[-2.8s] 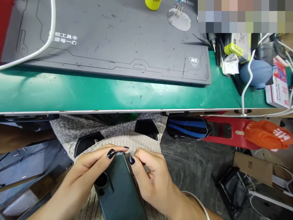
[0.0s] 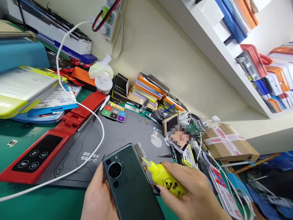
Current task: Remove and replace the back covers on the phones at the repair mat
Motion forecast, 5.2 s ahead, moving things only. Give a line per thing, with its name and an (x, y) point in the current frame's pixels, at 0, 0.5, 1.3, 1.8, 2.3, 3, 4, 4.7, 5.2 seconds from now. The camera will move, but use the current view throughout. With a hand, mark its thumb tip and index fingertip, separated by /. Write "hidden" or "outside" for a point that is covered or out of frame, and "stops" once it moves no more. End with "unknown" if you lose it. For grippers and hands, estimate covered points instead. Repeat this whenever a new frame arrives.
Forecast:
yellow squeeze bottle: (166, 178) (168, 182) (173, 173) (145, 137) stops
thin metal pry blade: (140, 151) (141, 153) (138, 155) outside outside outside outside outside outside
right hand: (162, 182)/(158, 171) (164, 184)/(159, 175) (168, 174)/(164, 164) (150, 151)/(158, 145) outside outside outside outside outside

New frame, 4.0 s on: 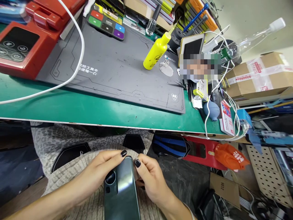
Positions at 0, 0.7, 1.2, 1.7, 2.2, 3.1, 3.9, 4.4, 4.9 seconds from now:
dark green smartphone: (121, 193) (121, 193) (123, 194) (125, 195) (125, 193) (124, 192) (126, 182) (124, 182) (122, 190)
thin metal pry blade: (136, 169) (133, 165) (134, 165) (134, 164) (137, 167) (137, 169) (137, 173) (133, 154) (133, 157)
left hand: (127, 153)/(125, 168) (128, 154)/(127, 169) (131, 153)/(129, 171) (133, 154)/(133, 172) (127, 170)/(134, 166) (128, 172)/(133, 172) (126, 154)/(130, 163) (126, 182)/(132, 153) (127, 173)/(129, 152)
right hand: (136, 160)/(141, 173) (133, 160)/(143, 177) (137, 159)/(139, 173) (136, 158)/(138, 173) (140, 168)/(151, 184) (140, 175)/(142, 192) (136, 163)/(147, 180) (134, 162)/(144, 173) (132, 161)/(138, 172)

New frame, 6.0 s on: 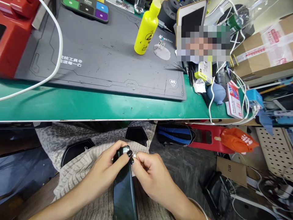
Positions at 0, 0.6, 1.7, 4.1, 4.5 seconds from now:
dark green smartphone: (125, 189) (122, 191) (120, 194) (117, 194) (117, 192)
thin metal pry blade: (134, 157) (134, 181) (126, 185) (121, 198) (124, 190)
left hand: (130, 151)/(128, 156) (127, 151)/(126, 155) (122, 164)/(124, 146) (115, 175)/(119, 147) (118, 156)/(121, 153)
right hand: (133, 160)/(146, 172) (134, 181)/(148, 198) (120, 179)/(134, 194) (113, 188)/(130, 204) (115, 176)/(131, 193)

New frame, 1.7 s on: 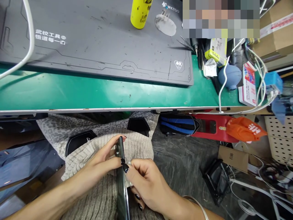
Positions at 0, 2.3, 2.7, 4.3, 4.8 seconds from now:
dark green smartphone: (122, 183) (119, 183) (119, 181) hidden (115, 190)
thin metal pry blade: (128, 175) (125, 186) (126, 178) hidden (130, 182)
translucent plastic pry card: (166, 25) (166, 25) (166, 25) (184, 4) (150, 201)
left hand: (123, 155)/(125, 136) (117, 164)/(121, 138) (119, 146)/(122, 144) unknown
right hand: (122, 169)/(136, 183) (114, 178)/(132, 193) (115, 167)/(133, 183) (178, 11)/(187, 5) (135, 202)/(156, 214)

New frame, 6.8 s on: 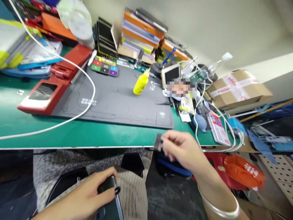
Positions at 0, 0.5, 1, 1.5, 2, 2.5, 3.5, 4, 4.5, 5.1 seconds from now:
dark green smartphone: (110, 205) (120, 137) (135, 100) (129, 102) (123, 103) (123, 99) (153, 90) (157, 90) (151, 87) (154, 85)
thin metal pry blade: (158, 142) (152, 98) (152, 98) (152, 98) hidden hidden hidden hidden hidden hidden
translucent plastic pry card: (151, 182) (161, 131) (154, 114) (148, 99) (134, 96) (125, 86) (171, 95) (172, 88) (184, 82) (179, 74)
left hand: (117, 186)/(116, 186) (100, 126)/(103, 128) (129, 96)/(131, 93) (120, 81)/(126, 98) (118, 82)/(122, 97) (109, 73)/(124, 87) (149, 88)/(142, 91) (156, 89)/(147, 89) (151, 90)/(143, 61) (149, 88)/(146, 61)
right hand: (158, 138)/(164, 147) (173, 153)/(152, 124) (156, 103)/(162, 105) (138, 96)/(147, 102) (126, 93)/(135, 99) (117, 85)/(125, 92) (161, 81)/(155, 96) (161, 77)/(169, 95) (169, 75)/(177, 88) (163, 69)/(172, 85)

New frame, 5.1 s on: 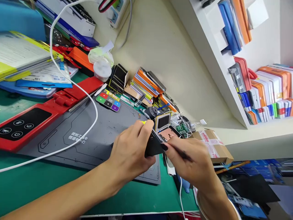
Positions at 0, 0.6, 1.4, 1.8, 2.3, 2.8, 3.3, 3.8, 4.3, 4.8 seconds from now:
dark green smartphone: (153, 145) (153, 145) (154, 145) (154, 144) (152, 145) (150, 148) (150, 148) (137, 143) (117, 147) (110, 145)
translucent plastic pry card: (179, 151) (178, 161) (173, 149) (170, 139) (182, 147) (176, 164) (162, 160) (155, 158) (128, 156) (126, 146)
left hand: (147, 143)/(151, 122) (147, 147)/(152, 122) (144, 144)/(152, 123) (144, 142)/(153, 121) (145, 146)/(151, 123) (147, 147)/(152, 125) (145, 149)/(153, 123) (134, 150)/(140, 116) (112, 155)/(121, 126) (108, 150)/(115, 121)
right hand: (166, 140)/(171, 156) (167, 147)/(164, 159) (163, 139)/(173, 156) (159, 132)/(169, 149) (166, 145)/(166, 156) (160, 152)/(161, 169) (148, 156)/(155, 173) (159, 142)/(154, 162) (133, 134)/(133, 155) (139, 134)/(135, 149)

